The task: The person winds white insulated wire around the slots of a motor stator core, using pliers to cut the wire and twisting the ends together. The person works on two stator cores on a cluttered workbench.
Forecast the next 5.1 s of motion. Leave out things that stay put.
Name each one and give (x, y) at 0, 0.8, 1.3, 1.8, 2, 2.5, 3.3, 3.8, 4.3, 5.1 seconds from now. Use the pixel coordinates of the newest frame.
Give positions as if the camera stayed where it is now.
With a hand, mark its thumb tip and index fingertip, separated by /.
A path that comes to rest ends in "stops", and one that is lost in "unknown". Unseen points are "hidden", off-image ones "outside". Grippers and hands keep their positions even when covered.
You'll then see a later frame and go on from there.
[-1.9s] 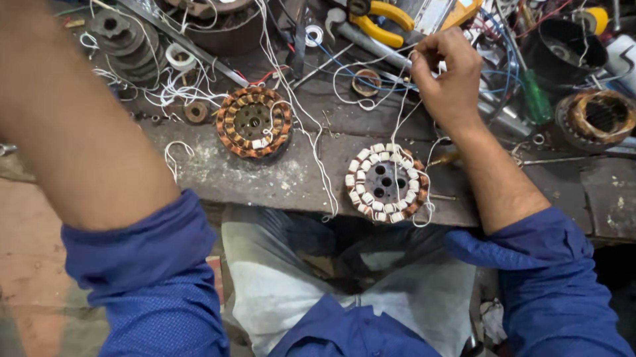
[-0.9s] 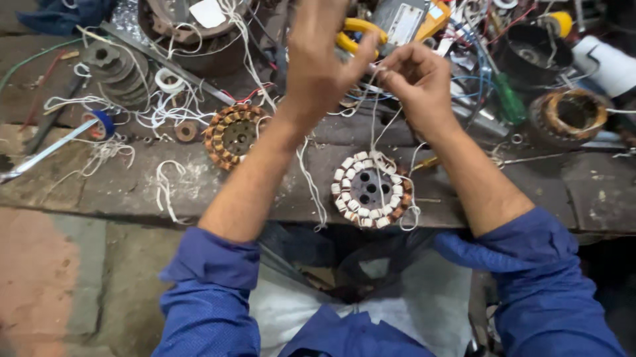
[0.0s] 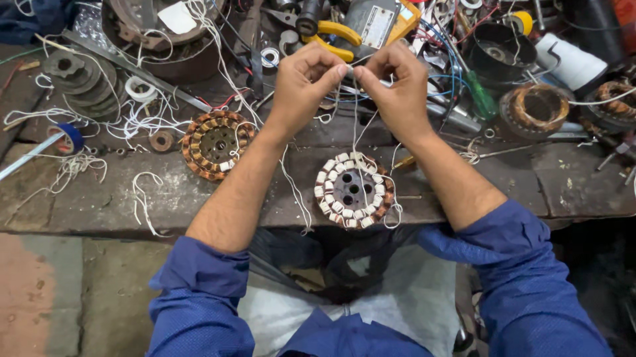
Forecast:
white insulated wire: (356, 94) (346, 106) (346, 93) (355, 99) (355, 99) (357, 99) (358, 103) (358, 104) (346, 110) (343, 113)
left hand: (343, 69)/(343, 70) (346, 74)/(342, 75) (311, 46)/(286, 7) (226, 11)/outside (227, 10)/outside (230, 13)/outside (245, 6)/outside (300, 39)/(278, 0) (345, 87)/(342, 90) (343, 81)/(340, 90)
right hand: (357, 70)/(371, 71) (357, 78)/(361, 76) (353, 73)/(357, 71) (362, 74)/(365, 73) (361, 75)/(364, 74) (362, 79)/(365, 78) (361, 80)/(363, 77) (358, 82)/(356, 78) (350, 91)/(354, 87) (348, 93)/(352, 90)

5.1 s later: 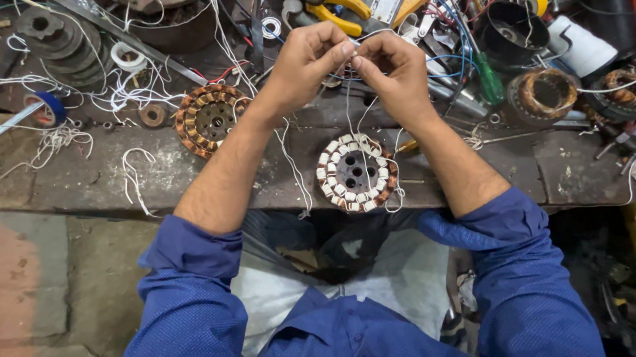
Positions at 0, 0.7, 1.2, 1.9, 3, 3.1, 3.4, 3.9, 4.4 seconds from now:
white insulated wire: (349, 83) (350, 93) (360, 124) (358, 119) (361, 119) (361, 118) (363, 118) (360, 119) (358, 120)
left hand: (351, 46)/(347, 57) (358, 71)/(351, 72) (368, 119)/(359, 111) (359, 106)/(354, 98) (367, 101)/(364, 98) (366, 100)/(365, 96) (363, 95)/(365, 91) (364, 98)/(352, 93) (362, 102)/(356, 97)
right hand: (355, 60)/(359, 58) (364, 68)/(368, 67) (374, 106)/(378, 104) (374, 106)/(378, 96) (375, 95)/(379, 93) (374, 96)/(381, 95) (367, 95)/(380, 90) (372, 100)/(378, 95) (375, 106)/(377, 101)

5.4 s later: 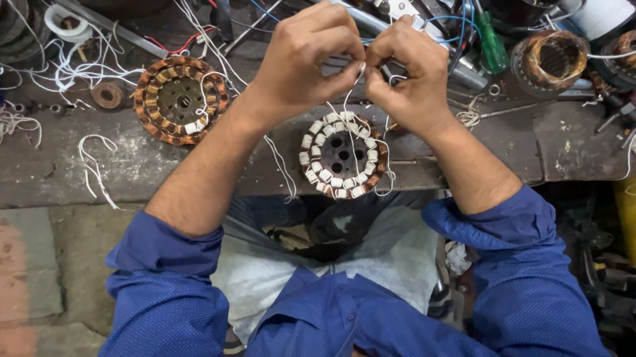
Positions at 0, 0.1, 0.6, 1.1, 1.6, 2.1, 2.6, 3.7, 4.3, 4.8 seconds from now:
white insulated wire: (353, 89) (352, 89) (353, 89) (354, 88) (355, 87) (355, 84) (355, 86) (379, 64) (365, 66) (365, 61)
left hand: (358, 63)/(350, 55) (360, 66)/(350, 55) (356, 65)/(352, 58) (358, 57)/(350, 52) (356, 55)/(355, 47) (361, 60)/(355, 51) (365, 52)/(359, 46) (363, 31)/(351, 23) (362, 34)/(363, 22) (363, 22)/(363, 2)
right hand: (370, 68)/(378, 61) (370, 69)/(379, 61) (370, 64)/(379, 60) (367, 60)/(376, 57) (374, 54)/(376, 48) (374, 57)/(381, 51) (378, 49)/(384, 44) (393, 32)/(393, 5) (378, 31)/(382, 20) (379, 21)/(386, 7)

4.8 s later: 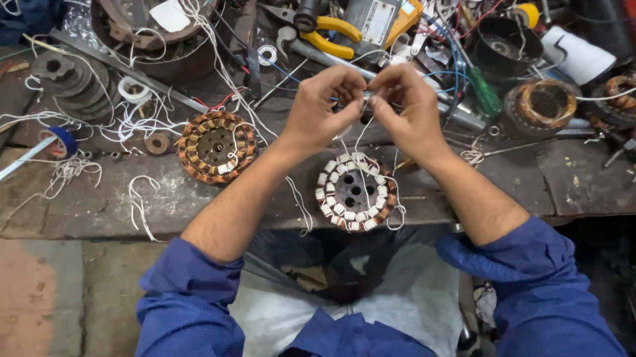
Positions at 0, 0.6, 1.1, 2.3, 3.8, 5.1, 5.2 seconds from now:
white insulated wire: (365, 128) (374, 118) (382, 116) (376, 125) (385, 120) (375, 122) (371, 127)
left hand: (361, 101)/(360, 88) (353, 94)/(357, 72) (364, 88)/(366, 84) (364, 99)/(356, 100) (356, 84)/(358, 70) (360, 97)/(361, 82) (362, 99)/(362, 85)
right hand: (373, 100)/(377, 91) (451, 107)/(543, 52) (473, 127)/(511, 39) (529, 53)/(589, 7) (614, 82)/(602, 7) (383, 104)/(388, 92) (374, 108)/(380, 101)

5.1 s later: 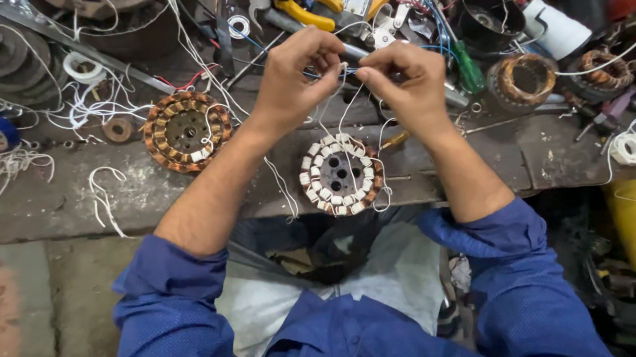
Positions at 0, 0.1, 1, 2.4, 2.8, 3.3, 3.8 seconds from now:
white insulated wire: (354, 96) (349, 102) (349, 102) (345, 104) (343, 110) stops
left hand: (337, 69)/(337, 52) (338, 71)/(338, 54) (347, 77)/(336, 70) (339, 77)/(337, 70) (340, 74)/(331, 67) (344, 86)/(338, 85) (337, 83)/(332, 83)
right hand: (361, 76)/(366, 63) (352, 81)/(357, 73) (353, 75)/(356, 71) (354, 75)/(358, 69) (348, 81)/(348, 71) (356, 77)/(354, 87) (353, 82)/(358, 72)

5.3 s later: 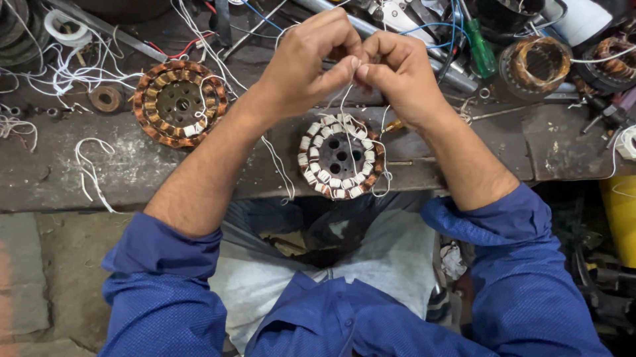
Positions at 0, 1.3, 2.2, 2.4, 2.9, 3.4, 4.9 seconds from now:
left hand: (355, 62)/(349, 54) (351, 58)/(332, 50) (347, 53)/(343, 45) (345, 56)/(343, 45) (346, 57)/(346, 49) (350, 55)/(342, 47) (351, 46)/(343, 33)
right hand: (360, 65)/(363, 67) (367, 48)/(366, 47) (357, 55)/(366, 56) (359, 58)/(364, 58) (362, 55)/(366, 49) (359, 63)/(368, 54) (363, 58)/(360, 35)

